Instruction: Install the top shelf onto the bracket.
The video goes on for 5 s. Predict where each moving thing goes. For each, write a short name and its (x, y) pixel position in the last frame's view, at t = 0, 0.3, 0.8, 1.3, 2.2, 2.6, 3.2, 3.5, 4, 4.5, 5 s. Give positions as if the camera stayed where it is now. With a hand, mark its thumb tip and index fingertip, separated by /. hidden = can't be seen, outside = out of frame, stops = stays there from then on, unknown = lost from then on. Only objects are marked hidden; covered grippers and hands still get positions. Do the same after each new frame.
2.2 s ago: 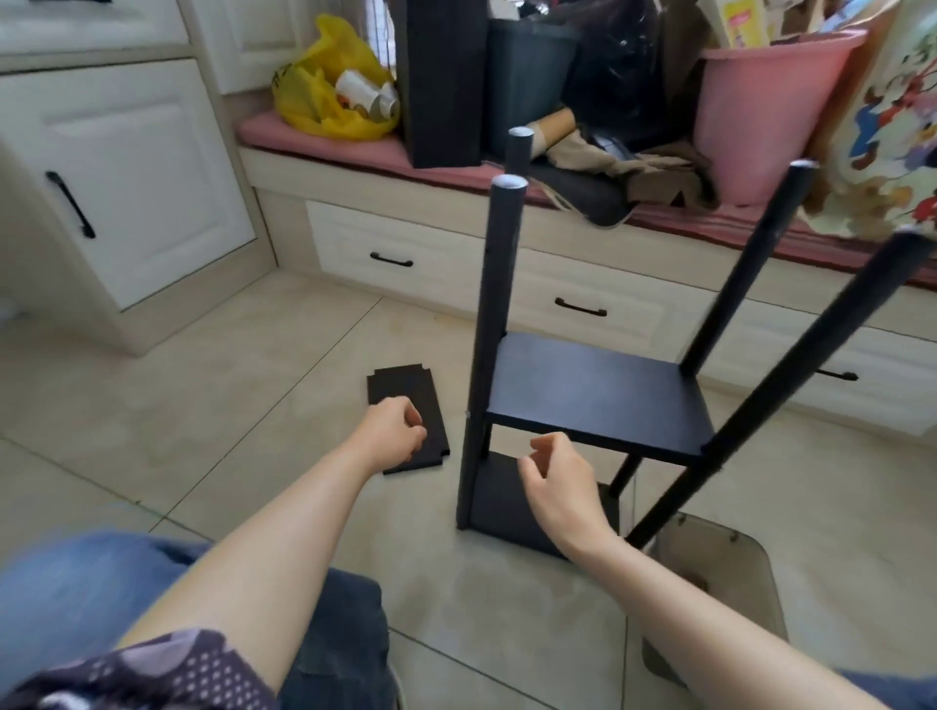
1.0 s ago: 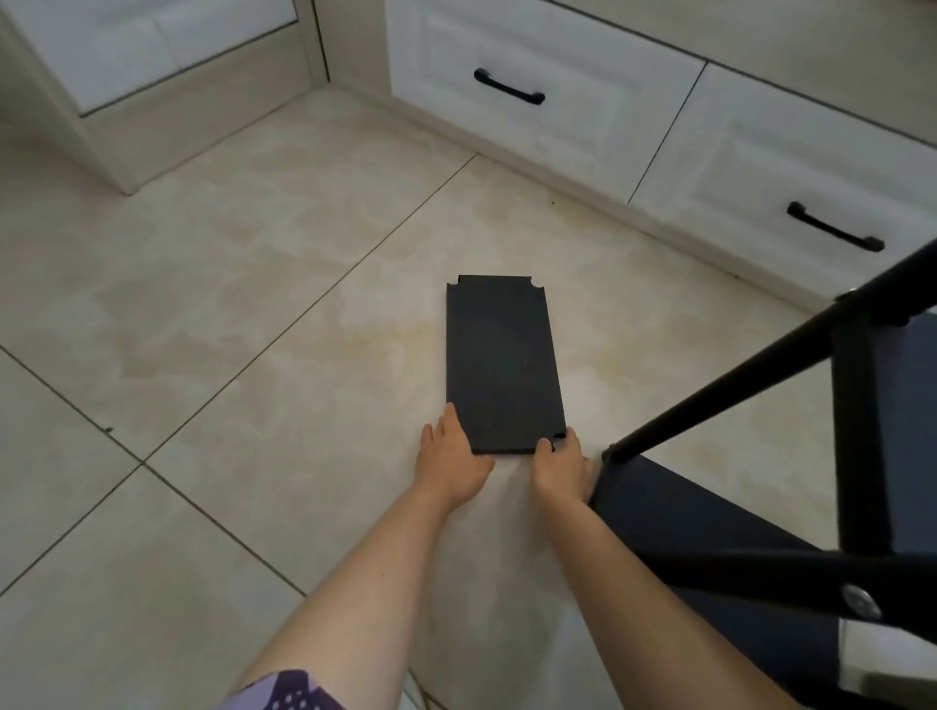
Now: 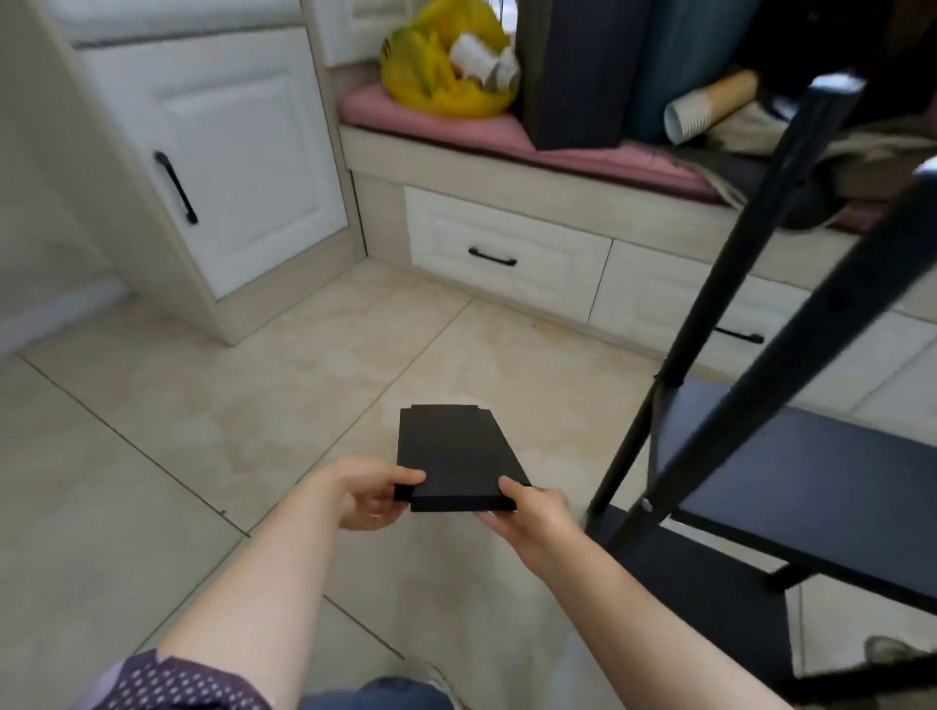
black shelf panel with notched corners: (455, 454) (449, 426) (534, 425) (816, 507) outside outside outside outside outside outside outside
left hand: (423, 487)/(411, 489) (396, 453)/(391, 461) (331, 316)/(361, 336) (474, 372)/(514, 377) outside outside/(886, 19) (935, 96)/(856, 149) outside/(860, 139) outside/(865, 152) outside/(886, 172) outside/(864, 153)
right hand: (493, 489)/(492, 493) (506, 468)/(511, 469) (798, 531)/(727, 494) outside unknown

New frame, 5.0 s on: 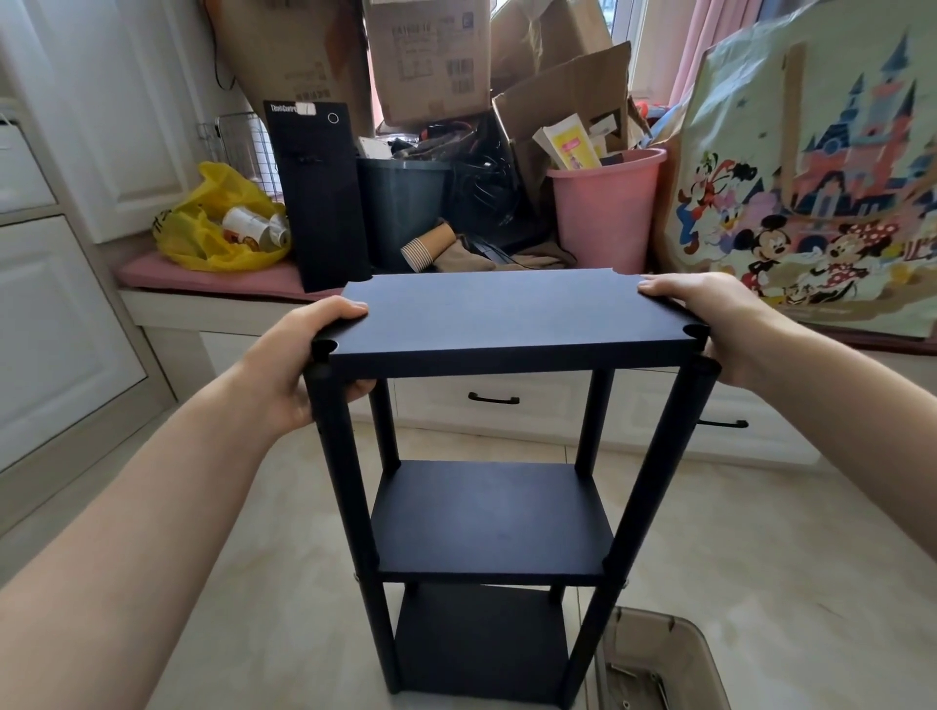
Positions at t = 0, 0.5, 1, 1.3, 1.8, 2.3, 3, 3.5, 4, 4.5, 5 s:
black shelf panel with notched corners: (505, 315) (504, 322) (500, 334) (498, 344) (498, 384) (492, 380) (491, 351) (505, 357) stops
black four-post rack frame: (490, 521) (490, 521) (490, 521) (490, 521) (490, 521) (487, 519) (495, 490) (504, 510) (497, 528) (489, 528) (490, 533)
left hand: (372, 305)/(372, 325) (380, 318)/(376, 339) (379, 323)/(378, 348) (379, 329)/(384, 350) (388, 375)/(399, 391) (382, 366)/(389, 378) (429, 365)/(458, 381) (490, 410)/(498, 401) (508, 405)/(529, 404) (519, 399)/(536, 411) (525, 407)/(542, 421)
right hand: (635, 282)/(631, 284) (633, 281)/(633, 286) (628, 313)/(627, 306) (621, 329)/(616, 343) (616, 366)/(603, 372) (649, 385)/(632, 389) (553, 383)/(544, 405) (551, 374)/(537, 383) (573, 369)/(545, 395) (527, 509)/(527, 487) (531, 492)/(534, 479)

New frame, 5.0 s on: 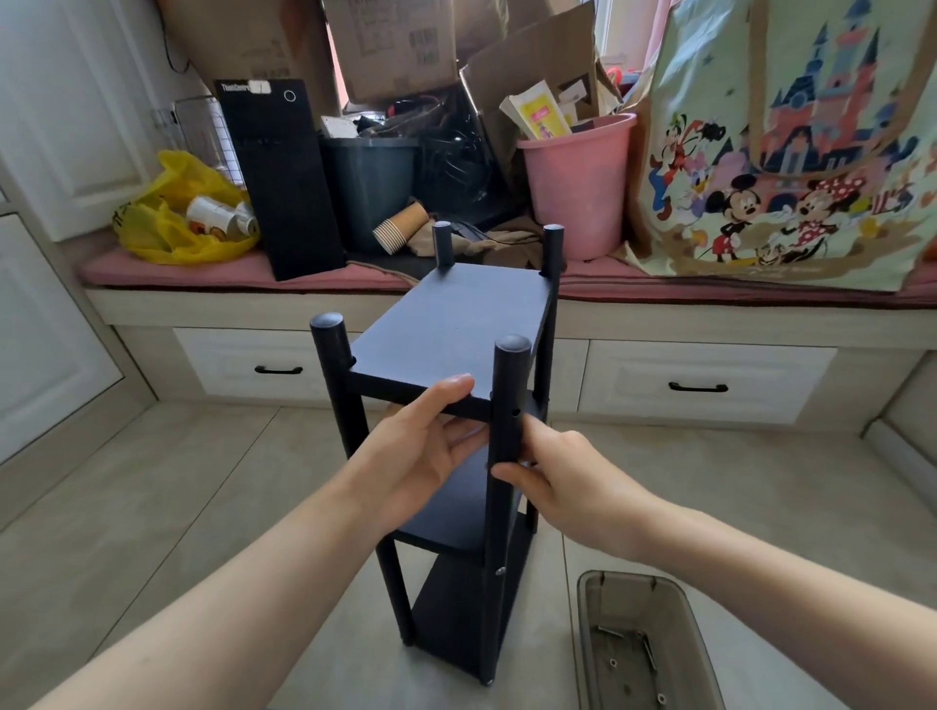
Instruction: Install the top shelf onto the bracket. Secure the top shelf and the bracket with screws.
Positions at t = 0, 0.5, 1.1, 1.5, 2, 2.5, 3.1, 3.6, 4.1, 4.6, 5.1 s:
translucent brown plastic container: (644, 647) (644, 647) (642, 671) (628, 667) (560, 663) (560, 635) stops
silver screw: hidden hidden hidden hidden hidden hidden hidden hidden (522, 523) (562, 426) (557, 420)
left hand: (479, 376)/(498, 389) (480, 379)/(500, 370) (482, 389)/(498, 380) (484, 389)/(500, 391) (492, 390)/(506, 397) (500, 393)/(516, 397) (496, 394)/(513, 399) (502, 400)/(513, 387) stops
right hand: (494, 462)/(498, 448) (505, 459)/(502, 449) (562, 610)/(584, 611) (574, 669)/(585, 660) (510, 673)/(509, 675) outside outside (546, 627)/(547, 632) (543, 527)/(547, 517) (568, 455)/(581, 439) (581, 443)/(583, 432)

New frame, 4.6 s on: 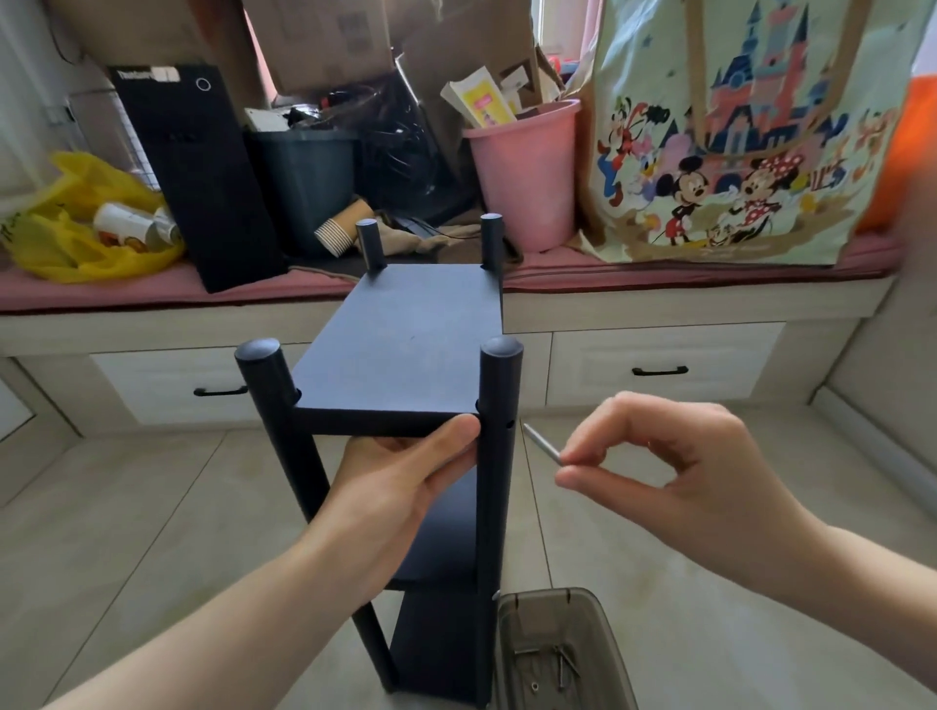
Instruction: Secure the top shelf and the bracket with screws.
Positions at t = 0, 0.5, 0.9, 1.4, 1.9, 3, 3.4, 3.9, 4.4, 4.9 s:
silver screw: (543, 444) (536, 436) (524, 432) (517, 424) (512, 424) (519, 427) (520, 426) (521, 428) hidden hidden
left hand: (476, 419)/(480, 396) (476, 416)/(477, 396) (473, 424)/(480, 406) (467, 423)/(473, 404) (473, 420)/(473, 405) (470, 419)/(473, 402) (475, 412)/(474, 401) (471, 413)/(484, 396) (471, 404)/(492, 392) (478, 405)/(492, 382)
right hand: (553, 478)/(566, 458) (566, 461)/(567, 447) (533, 455)/(541, 446) (525, 426)/(527, 431) (510, 433)/(518, 436) (532, 428)/(521, 435) (533, 427)/(529, 430) (510, 442)/(520, 425) (510, 438)/(518, 426) (498, 432)/(514, 368)

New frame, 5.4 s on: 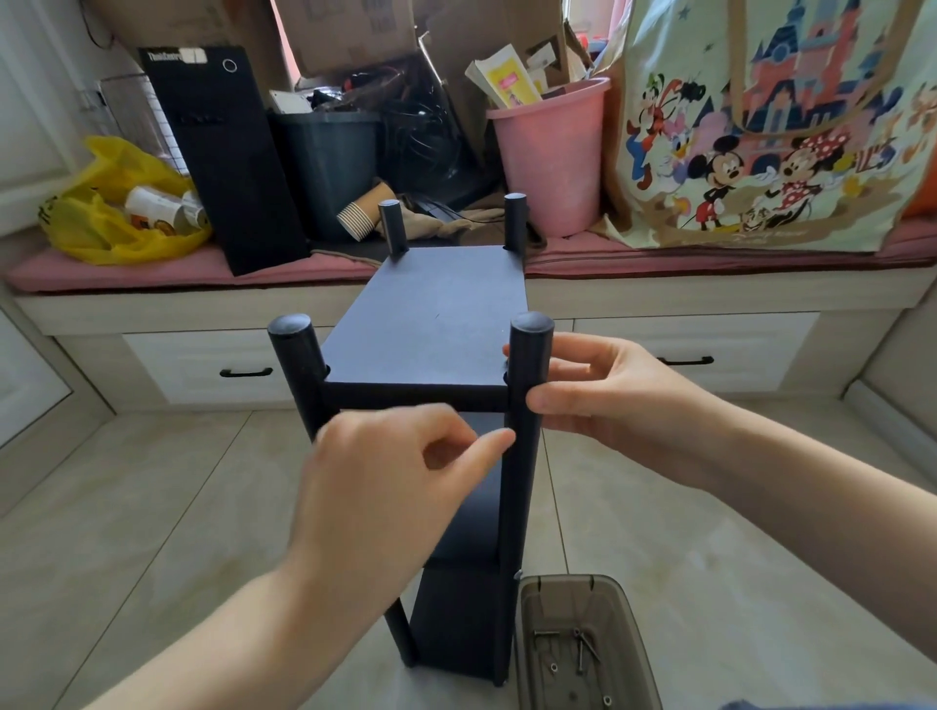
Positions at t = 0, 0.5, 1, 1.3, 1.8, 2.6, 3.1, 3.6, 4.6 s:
black shelf panel with notched corners: (430, 315) (430, 299) (429, 298) (428, 303) (429, 308) (431, 313) (436, 314) (430, 312) (247, 314)
black four-post rack frame: (471, 524) (471, 524) (471, 524) (471, 524) (471, 524) (489, 514) (502, 484) (483, 513) (314, 467)
left hand: (520, 423)/(482, 457) (561, 396)/(507, 351) (555, 397)/(505, 364) (558, 400)/(511, 359) (555, 400)/(503, 352) (545, 394)/(503, 348) (541, 397)/(500, 352) (547, 396)/(503, 346) (282, 338)/(244, 300)
right hand: (525, 406)/(500, 355) (524, 377)/(495, 338) (499, 350)/(476, 377) (500, 358)/(476, 384) (559, 395)/(534, 414) (555, 648)/(556, 650) (557, 661)/(542, 633) (574, 626)/(570, 629) (368, 400)/(361, 413)

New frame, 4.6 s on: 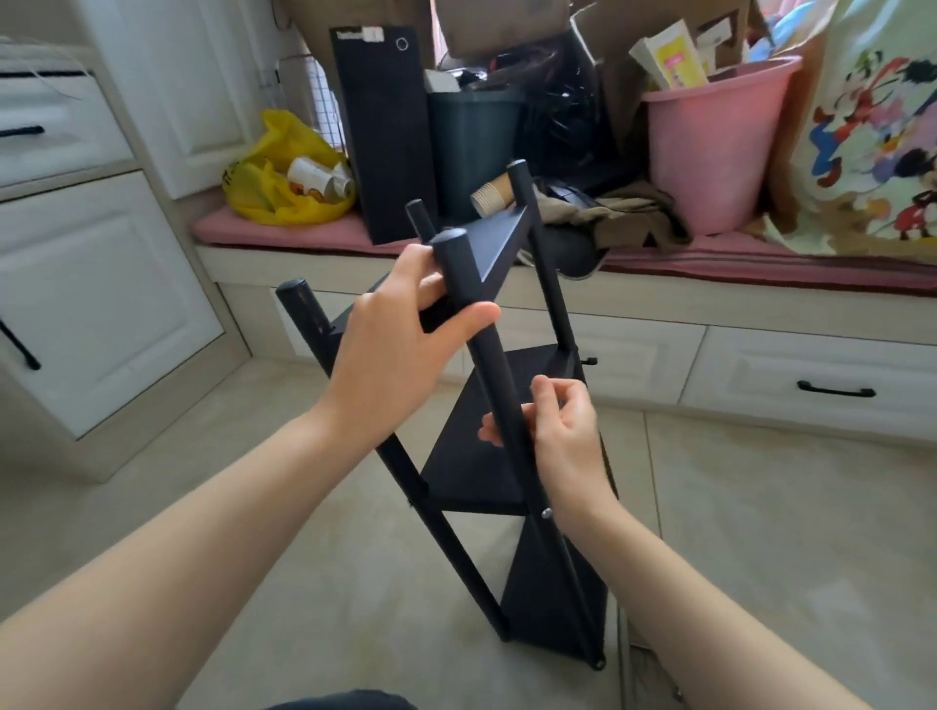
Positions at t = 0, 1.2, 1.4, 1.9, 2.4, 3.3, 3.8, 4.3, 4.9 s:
black shelf panel with notched corners: (439, 278) (366, 478) (381, 504) (388, 534) (389, 532) (389, 543) (390, 543) (395, 560) (392, 566)
black four-post rack frame: (490, 432) (489, 473) (502, 488) (506, 510) (499, 506) (503, 514) stops
silver screw: hidden hidden hidden (398, 622) (399, 627) (398, 651) stops
left hand: (496, 303)/(458, 263) (366, 543)/(349, 528) (387, 585)/(365, 562) (401, 633)/(385, 585) (401, 632)/(387, 584) (403, 642)/(399, 574) (405, 650)/(412, 576) (396, 509)/(373, 492) (383, 493)/(388, 491)
right hand: (540, 376)/(528, 388) (444, 496)/(452, 497) (457, 520)/(465, 520) (464, 558)/(472, 555) (425, 495)/(427, 492) (387, 471)/(393, 467) (395, 475)/(400, 470) (396, 483)/(400, 478) (404, 481)/(405, 472)

